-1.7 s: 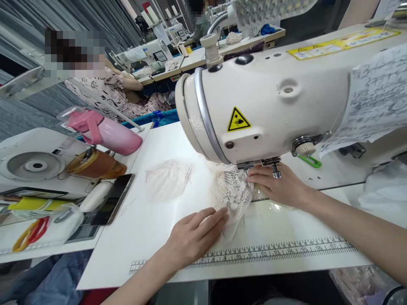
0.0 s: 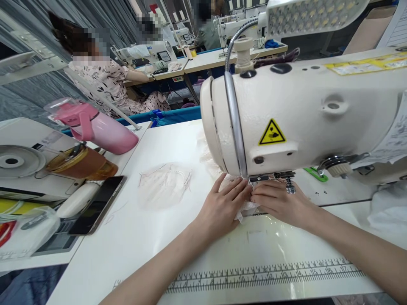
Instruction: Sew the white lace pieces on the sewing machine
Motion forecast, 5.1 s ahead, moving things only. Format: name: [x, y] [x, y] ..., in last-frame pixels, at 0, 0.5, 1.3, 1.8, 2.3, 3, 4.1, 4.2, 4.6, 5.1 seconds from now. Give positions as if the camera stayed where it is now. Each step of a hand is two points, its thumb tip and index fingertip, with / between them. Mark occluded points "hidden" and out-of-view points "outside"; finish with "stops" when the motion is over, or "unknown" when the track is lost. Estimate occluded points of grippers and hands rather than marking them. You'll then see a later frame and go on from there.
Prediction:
white lace piece: [238, 193] [240, 194] [237, 194] [232, 186] [230, 182] [230, 176] [229, 179] [228, 180] [228, 181] [231, 181]
left hand: [238, 208]/[253, 188] [247, 206]/[254, 187] [232, 203]/[249, 190] [236, 209]/[247, 186] [243, 206]/[248, 187] [245, 202]/[250, 185] [239, 204]/[237, 208] [240, 205]/[238, 211] [241, 210]/[235, 218] [237, 210]/[248, 188]

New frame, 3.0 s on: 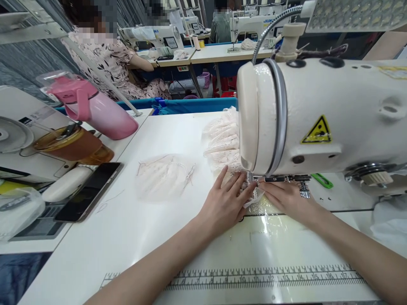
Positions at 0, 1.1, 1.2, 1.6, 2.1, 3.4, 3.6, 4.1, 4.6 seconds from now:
left hand: [250, 201]/[256, 184] [246, 203]/[244, 207] [247, 205]/[244, 210] [248, 209]/[241, 217] [242, 209]/[255, 188] [248, 209]/[258, 187] [249, 211]/[258, 186] [251, 207]/[258, 200] [246, 197]/[250, 194]
right hand: [268, 192]/[256, 187] [262, 207]/[258, 210] [259, 212]/[257, 211] [258, 214]/[256, 219] [261, 211]/[254, 216] [265, 202]/[260, 206] [266, 199]/[264, 200] [267, 197]/[262, 197] [261, 200]/[253, 200]

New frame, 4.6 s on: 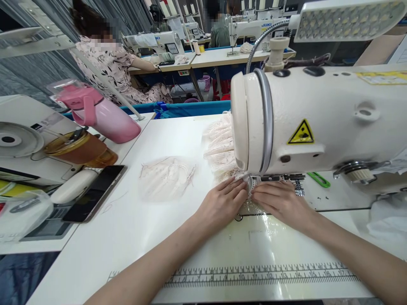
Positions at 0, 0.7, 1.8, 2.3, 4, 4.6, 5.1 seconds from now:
white lace piece: [233, 176] [232, 172] [228, 170] [229, 168] [224, 155] [221, 140] [221, 140]
white lace piece: [167, 178] [167, 178] [167, 178] [167, 178] [167, 178] [166, 183] [164, 192]
left hand: [244, 197]/[248, 193] [246, 200]/[254, 187] [248, 199]/[255, 187] [248, 198]/[254, 183] [245, 173]/[243, 171] [192, 174]/[193, 176] [170, 189]/[172, 191]
right hand: [259, 199]/[252, 200] [262, 189]/[255, 190] [265, 190]/[257, 185] [261, 192]/[256, 186] unknown

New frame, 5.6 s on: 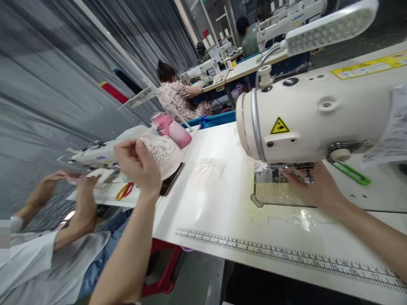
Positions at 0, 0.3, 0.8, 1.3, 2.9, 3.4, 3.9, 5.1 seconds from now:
white lace piece: [160, 155] [249, 216] [271, 208] [267, 201] [269, 201] [262, 187] [266, 183] [258, 181]
left hand: [145, 144]/[147, 144] [242, 171]/[240, 176] [276, 200]/[278, 186] [270, 199]/[276, 179] [270, 195]/[277, 177] [264, 230]/[266, 224] [267, 197]/[265, 190] [268, 201]/[274, 196]

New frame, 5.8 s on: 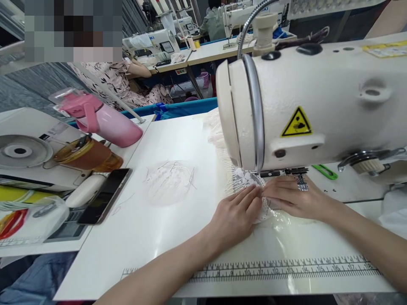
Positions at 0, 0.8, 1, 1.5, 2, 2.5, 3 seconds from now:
white lace piece: [240, 186] [237, 180] [235, 177] [240, 180] [241, 178] [241, 176] [235, 173]
left hand: [256, 209]/[262, 203] [240, 202]/[250, 191] [242, 202]/[253, 183] [248, 202]/[256, 183] [252, 199]/[258, 182] [253, 199]/[258, 194] [248, 195]/[253, 194]
right hand: [271, 195]/[266, 195] [263, 197]/[254, 200] [266, 193]/[257, 196] [273, 186]/[265, 193] [277, 185]/[263, 189] [271, 187]/[259, 188] [264, 192]/[257, 192]

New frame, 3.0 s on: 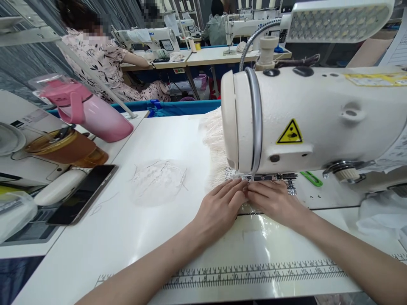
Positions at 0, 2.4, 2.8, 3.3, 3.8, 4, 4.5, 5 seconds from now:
left hand: [240, 198]/[245, 198] [243, 205]/[251, 192] [236, 200]/[244, 190] [236, 198]/[244, 187] [240, 198]/[244, 185] [242, 199]/[245, 185] [246, 196]/[250, 182] [243, 199]/[251, 186]
right hand: [255, 195]/[249, 195] [264, 184]/[254, 190] [258, 195]/[246, 193] [260, 194]/[247, 195] [265, 192]/[250, 191] [263, 190]/[250, 189] [259, 183]/[247, 185] [260, 192]/[253, 186]

